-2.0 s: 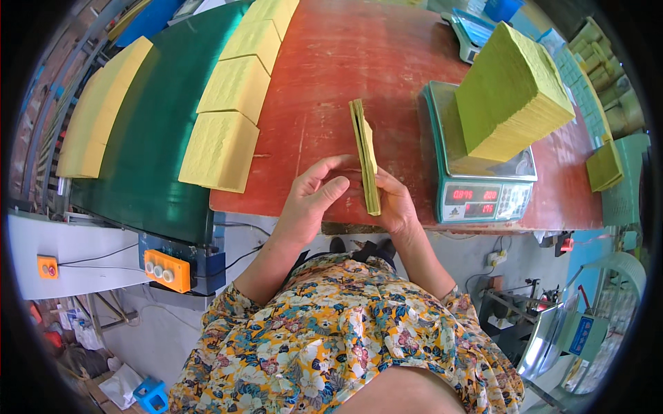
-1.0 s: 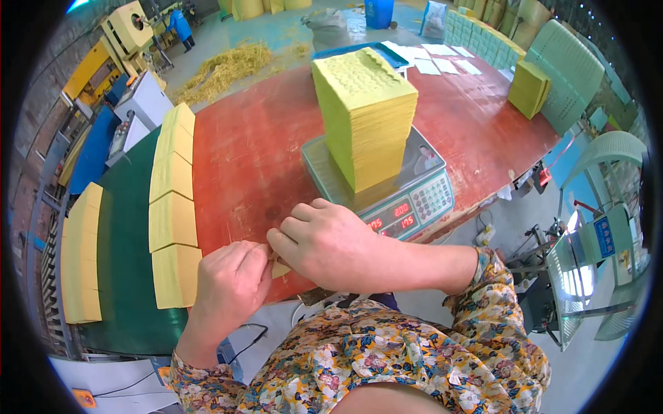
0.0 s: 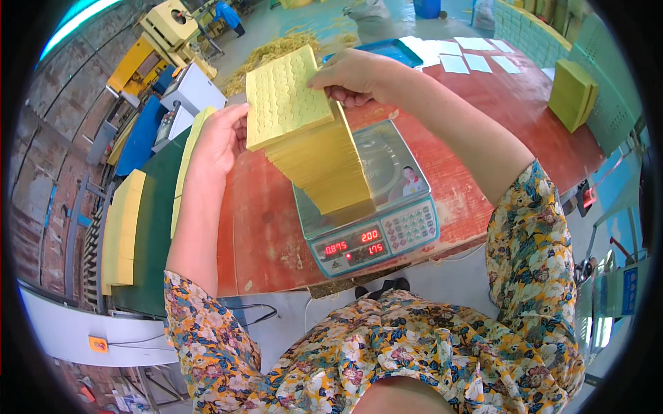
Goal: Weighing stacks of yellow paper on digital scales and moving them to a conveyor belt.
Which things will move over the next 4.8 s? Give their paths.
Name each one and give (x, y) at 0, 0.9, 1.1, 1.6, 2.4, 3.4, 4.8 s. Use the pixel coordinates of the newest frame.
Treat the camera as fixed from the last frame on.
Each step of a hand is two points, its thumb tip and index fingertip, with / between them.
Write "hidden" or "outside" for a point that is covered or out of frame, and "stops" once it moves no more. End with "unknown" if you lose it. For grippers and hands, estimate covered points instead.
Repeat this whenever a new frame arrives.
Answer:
thin bundle of yellow paper sheets: (288, 96) (296, 105) (298, 105) (295, 103) (291, 99) hidden hidden
tall stack of yellow paper: (319, 160) (319, 160) (319, 160) (319, 160) (319, 160) (319, 160) (284, 142)
left hand: (244, 101)/(252, 105) (257, 111)/(261, 119) (258, 108)/(260, 116) (255, 108)/(258, 117) (235, 153)/(248, 167) (257, 220)/(273, 227) (237, 108)/(263, 117)
right hand: (309, 86)/(329, 96) (317, 90)/(332, 103) (319, 87)/(335, 101) (323, 94)/(333, 100) (392, 124)/(399, 148) (419, 234)/(416, 251) (344, 116)/(341, 114)

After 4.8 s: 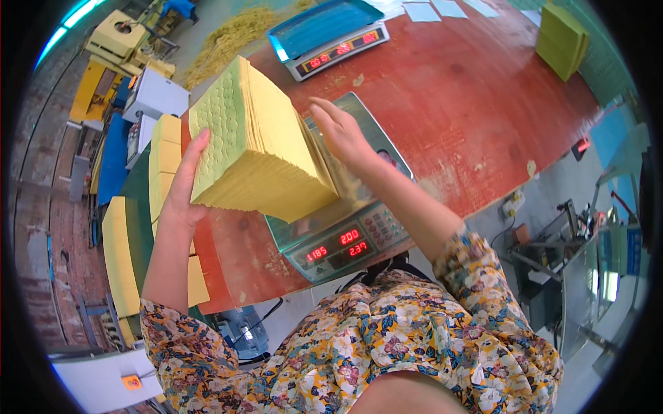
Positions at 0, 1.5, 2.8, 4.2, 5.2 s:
tall stack of yellow paper: (259, 150) (533, 122) (500, 91) (533, 89) (555, 56)
left hand: (203, 133)/(232, 130) (476, 122)/(457, 102) (472, 138)/(453, 118) (532, 73)/(526, 59) (542, 60)/(560, 40)
right hand: (315, 109)/(312, 102) (577, 138)/(575, 135) (530, 132)/(530, 105) (531, 92)/(518, 94) (531, 98)/(531, 92)

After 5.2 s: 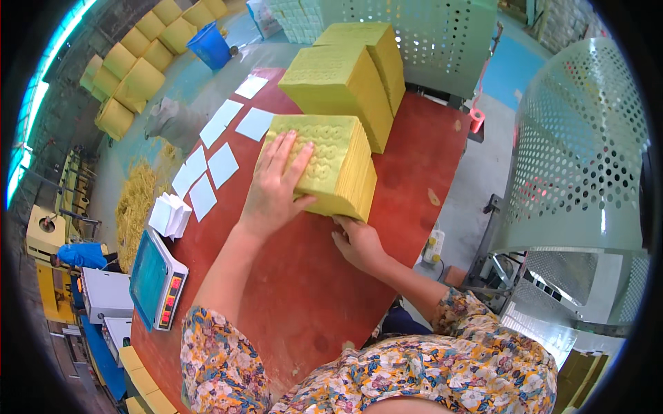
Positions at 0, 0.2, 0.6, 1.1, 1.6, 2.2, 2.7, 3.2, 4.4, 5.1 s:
tall stack of yellow paper: (326, 168) (336, 141) (340, 133) (331, 141) stops
short stack of yellow paper: outside outside outside outside outside outside outside outside outside (193, 410)
short stack of yellow paper: outside outside outside outside outside outside (178, 413) (196, 412) outside outside
left hand: (310, 197)/(311, 146) (312, 169)/(320, 114) (311, 158)/(314, 102) (320, 328)/(300, 313) outside outside outside outside (190, 410)/(192, 400) outside
right hand: (335, 236)/(336, 222) (330, 211)/(332, 196) (330, 207)/(331, 190) (336, 296)/(329, 296) outside outside outside outside outside outside/(180, 411)

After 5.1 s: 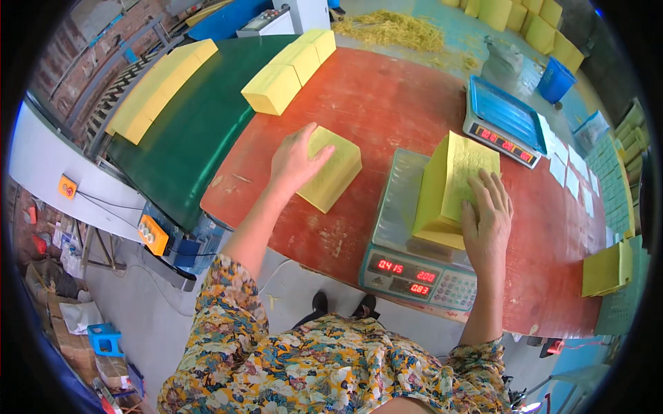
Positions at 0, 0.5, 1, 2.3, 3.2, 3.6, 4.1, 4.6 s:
short stack of yellow paper: (454, 193) (450, 190) (454, 212) (454, 212) (454, 212) (433, 211) (451, 204) (451, 204)
short stack of yellow paper: (326, 168) (308, 205) (284, 230) (499, 159) (483, 163) (466, 151) (487, 151) (487, 151)
left hand: (333, 149)/(314, 123) (333, 220)/(339, 173) (261, 240)/(269, 234) (473, 106)/(473, 121) (454, 123)/(445, 134) (436, 152)/(442, 144) (362, 145)/(383, 140) (307, 233)/(336, 234)
right hand: (471, 201)/(471, 177) (432, 192)/(446, 166) (328, 240)/(346, 217) (520, 158)/(502, 156) (498, 171)/(483, 169) (495, 160)/(477, 143) (530, 232)/(524, 210) (459, 334)/(452, 316)

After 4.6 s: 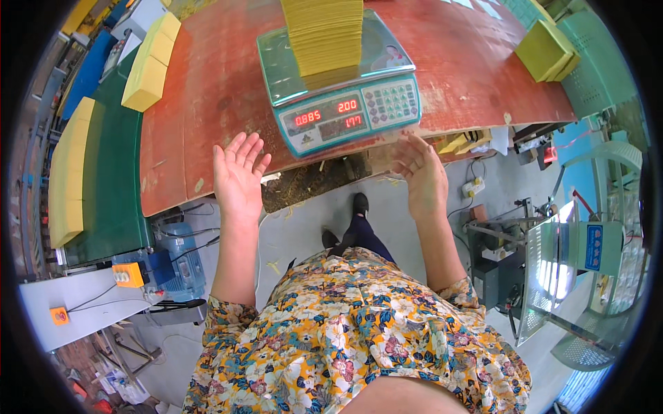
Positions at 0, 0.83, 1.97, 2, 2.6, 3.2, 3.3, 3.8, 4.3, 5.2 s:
short stack of yellow paper: (144, 84) (144, 84) (144, 84) (144, 84) (149, 94) (214, 147) (217, 163) (230, 184) (287, 144) (436, 56)
left hand: (215, 147)/(245, 135) (230, 126)/(262, 119) (140, 122)/(151, 116) (138, 120)/(148, 114) (140, 87)/(137, 88) (202, 144)/(197, 133) (205, 162)/(202, 149) (207, 202)/(214, 193) (252, 193)/(244, 154) (435, 56)/(406, 43)
right hand: (429, 147)/(409, 137) (400, 127)/(381, 127) (227, 165)/(224, 164) (228, 163)/(224, 161) (209, 138)/(205, 139) (241, 161)/(241, 146) (256, 181)/(258, 172) (266, 188)/(260, 191) (355, 168)/(347, 132) (464, 91)/(457, 87)

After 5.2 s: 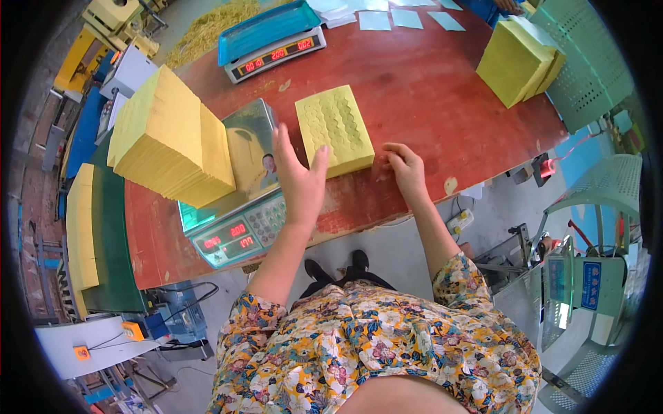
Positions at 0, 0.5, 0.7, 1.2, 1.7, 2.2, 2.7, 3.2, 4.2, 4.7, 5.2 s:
short stack of yellow paper: (207, 166) (207, 166) (207, 166) (207, 166) (207, 166) (207, 166) (207, 166) (207, 166) (207, 166) (207, 166) (209, 198)
short stack of yellow paper: (157, 132) (157, 132) (157, 132) (157, 132) (157, 132) (157, 132) (157, 132) (157, 132) (157, 132) (157, 132) (171, 145)
few embossed yellow paper sheets: (331, 124) (331, 120) (333, 116) (368, 159) (278, 172) (149, 95) (158, 100) (159, 106) (152, 108) (149, 108) (160, 121)
left hand: (317, 146)/(288, 135) (341, 159)/(336, 150) (341, 154)/(339, 148) (367, 211)/(354, 182) (219, 215)/(225, 219) (115, 119)/(120, 130) (125, 124)/(127, 136) (130, 131)/(133, 145) (116, 198)/(125, 205) (116, 176)/(134, 162) (168, 182)/(181, 167)
right hand: (388, 156)/(381, 151) (385, 165)/(380, 159) (387, 163)/(382, 160) (392, 179)/(385, 166) (318, 187)/(308, 172) (148, 87)/(161, 64) (162, 92)/(170, 71) (163, 96)/(169, 80) (202, 125)/(195, 126) (218, 115)/(213, 111) (226, 164)/(228, 148)

